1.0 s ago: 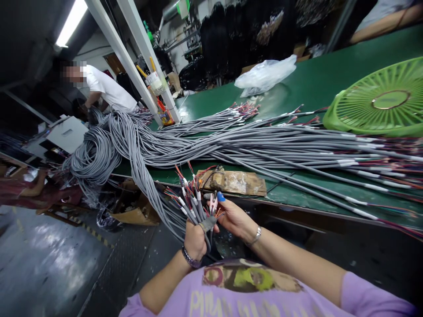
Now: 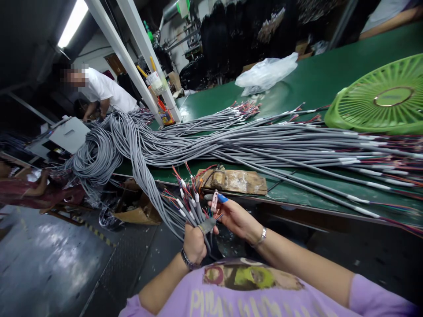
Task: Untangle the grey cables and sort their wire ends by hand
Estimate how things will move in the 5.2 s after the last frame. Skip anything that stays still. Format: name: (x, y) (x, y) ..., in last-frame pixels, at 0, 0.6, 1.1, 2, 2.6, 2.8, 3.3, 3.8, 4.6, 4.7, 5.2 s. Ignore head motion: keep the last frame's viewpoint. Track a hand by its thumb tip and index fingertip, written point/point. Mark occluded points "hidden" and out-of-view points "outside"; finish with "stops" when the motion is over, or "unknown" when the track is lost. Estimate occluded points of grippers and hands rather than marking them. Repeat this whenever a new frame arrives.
bundle of grey cables: (195, 214) (195, 212) (193, 217) (192, 217) (198, 225) (197, 226) (187, 221) (187, 215) (196, 213) (196, 213) (193, 216)
left hand: (213, 216)/(213, 225) (214, 218)/(214, 226) (211, 221)/(212, 231) (209, 218)/(210, 225) (218, 232)/(216, 232) (217, 233)/(215, 233) (205, 220)/(206, 228) (206, 219)/(206, 226) (216, 220)/(215, 224) (215, 220)/(215, 224) (212, 222)/(213, 230)
right hand: (218, 195)/(213, 200) (218, 192)/(212, 200) (219, 192)/(211, 199) (219, 195)/(212, 204) (212, 228)/(216, 231) (211, 229)/(214, 232) (211, 225)/(213, 230) (220, 197)/(215, 207) (218, 190)/(213, 198) (219, 190)/(212, 198) (218, 197)/(213, 200)

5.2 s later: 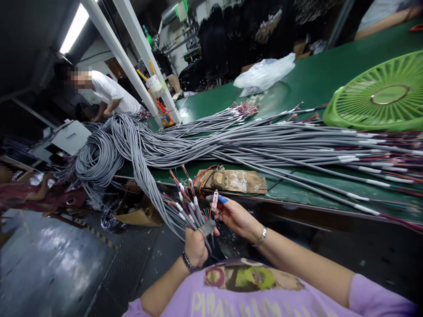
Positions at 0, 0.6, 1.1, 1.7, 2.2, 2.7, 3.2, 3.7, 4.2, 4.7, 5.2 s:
bundle of grey cables: (194, 217) (196, 214) (193, 219) (191, 217) (190, 219) (191, 223) (189, 221) (192, 215) (191, 220) (201, 231) (161, 256)
left hand: (213, 222)/(214, 230) (214, 220)/(214, 225) (211, 222)/(212, 229) (209, 215)/(211, 223) (209, 219)/(210, 228) (211, 225)/(212, 226) (213, 229)/(211, 225) (215, 224)/(213, 220) (214, 230)/(213, 225) (226, 246)/(223, 235) (174, 263)/(180, 261)
right hand: (218, 197)/(213, 201) (218, 193)/(212, 199) (221, 192)/(211, 198) (217, 195)/(213, 198) (221, 203)/(215, 209) (214, 218)/(218, 223) (222, 199)/(217, 207) (217, 191)/(211, 198) (231, 197)/(227, 206) (220, 228)/(215, 225) (221, 239)/(215, 239)

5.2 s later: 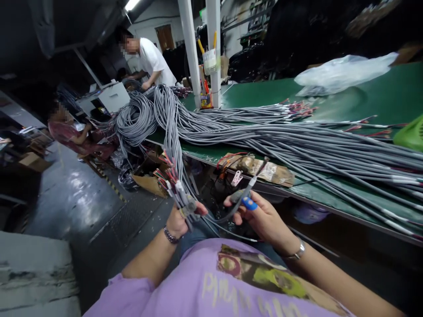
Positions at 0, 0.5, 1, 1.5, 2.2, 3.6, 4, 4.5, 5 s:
bundle of grey cables: (184, 199) (195, 190) (210, 188) (214, 189) (212, 187) (211, 188) (211, 188) (221, 182) (224, 181)
left hand: (194, 205)/(197, 209) (213, 196)/(215, 195) (228, 195)/(225, 200) (233, 199)/(229, 201) (228, 194)/(226, 197) (228, 197)/(224, 202) (228, 196)/(224, 203) (236, 194)/(230, 195) (238, 194)/(234, 194)
right hand: (243, 199)/(234, 201) (220, 214)/(218, 217) (222, 214)/(219, 218) (236, 196)/(235, 200) (232, 193)/(233, 198) (228, 193)/(226, 196) (232, 192)/(233, 199) (241, 175)/(236, 184) (246, 170)/(238, 181)

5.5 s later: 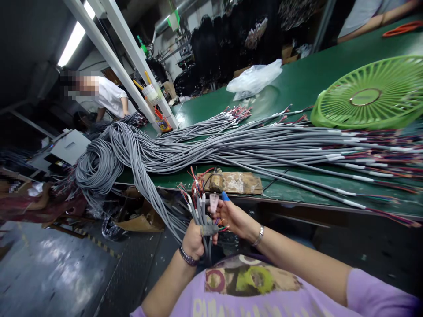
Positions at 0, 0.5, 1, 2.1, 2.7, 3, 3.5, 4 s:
bundle of grey cables: (200, 213) (197, 212) (198, 213) (197, 216) (194, 220) (195, 217) (195, 217) (192, 220)
left hand: (218, 226)/(214, 227) (216, 221)/(212, 223) (217, 223)/(214, 225) (215, 222)/(214, 225) (214, 222)/(212, 229) stops

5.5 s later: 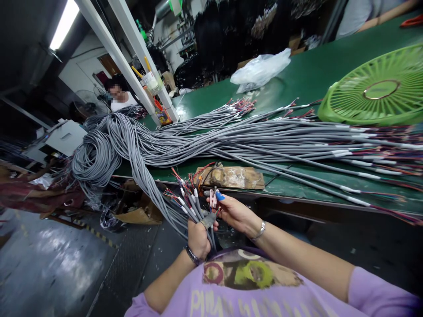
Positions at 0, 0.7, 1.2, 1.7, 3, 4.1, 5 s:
bundle of grey cables: (196, 210) (193, 214) (191, 220) (202, 221) (195, 210) (199, 219) (190, 215)
left hand: (214, 213)/(213, 217) (212, 214)/(210, 220) (211, 220)/(210, 227) (221, 230)/(219, 229) (215, 215)/(214, 222) (220, 226)/(218, 225) (209, 218)/(210, 226)
right hand: (214, 194)/(210, 195) (218, 193)/(212, 198) (217, 221)/(213, 220) (212, 225)/(218, 227) (219, 191)/(215, 202) (216, 224)/(220, 226) (222, 199)/(220, 210)

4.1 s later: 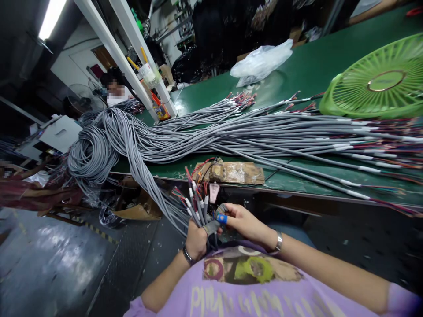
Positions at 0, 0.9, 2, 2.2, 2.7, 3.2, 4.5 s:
bundle of grey cables: (199, 214) (189, 211) (196, 204) (195, 205) (189, 208) (190, 206) (200, 216)
left hand: (220, 221)/(218, 220) (209, 213)/(210, 221) (215, 208)/(214, 213) (214, 209)/(214, 216) (209, 208)/(211, 218) (211, 209)/(211, 214) (222, 224)/(220, 226)
right hand: (216, 219)/(220, 221) (222, 194)/(220, 205) (216, 184)/(210, 192) (218, 185)/(211, 194) (216, 187)/(215, 195) (217, 185)/(211, 193) (212, 216)/(216, 220)

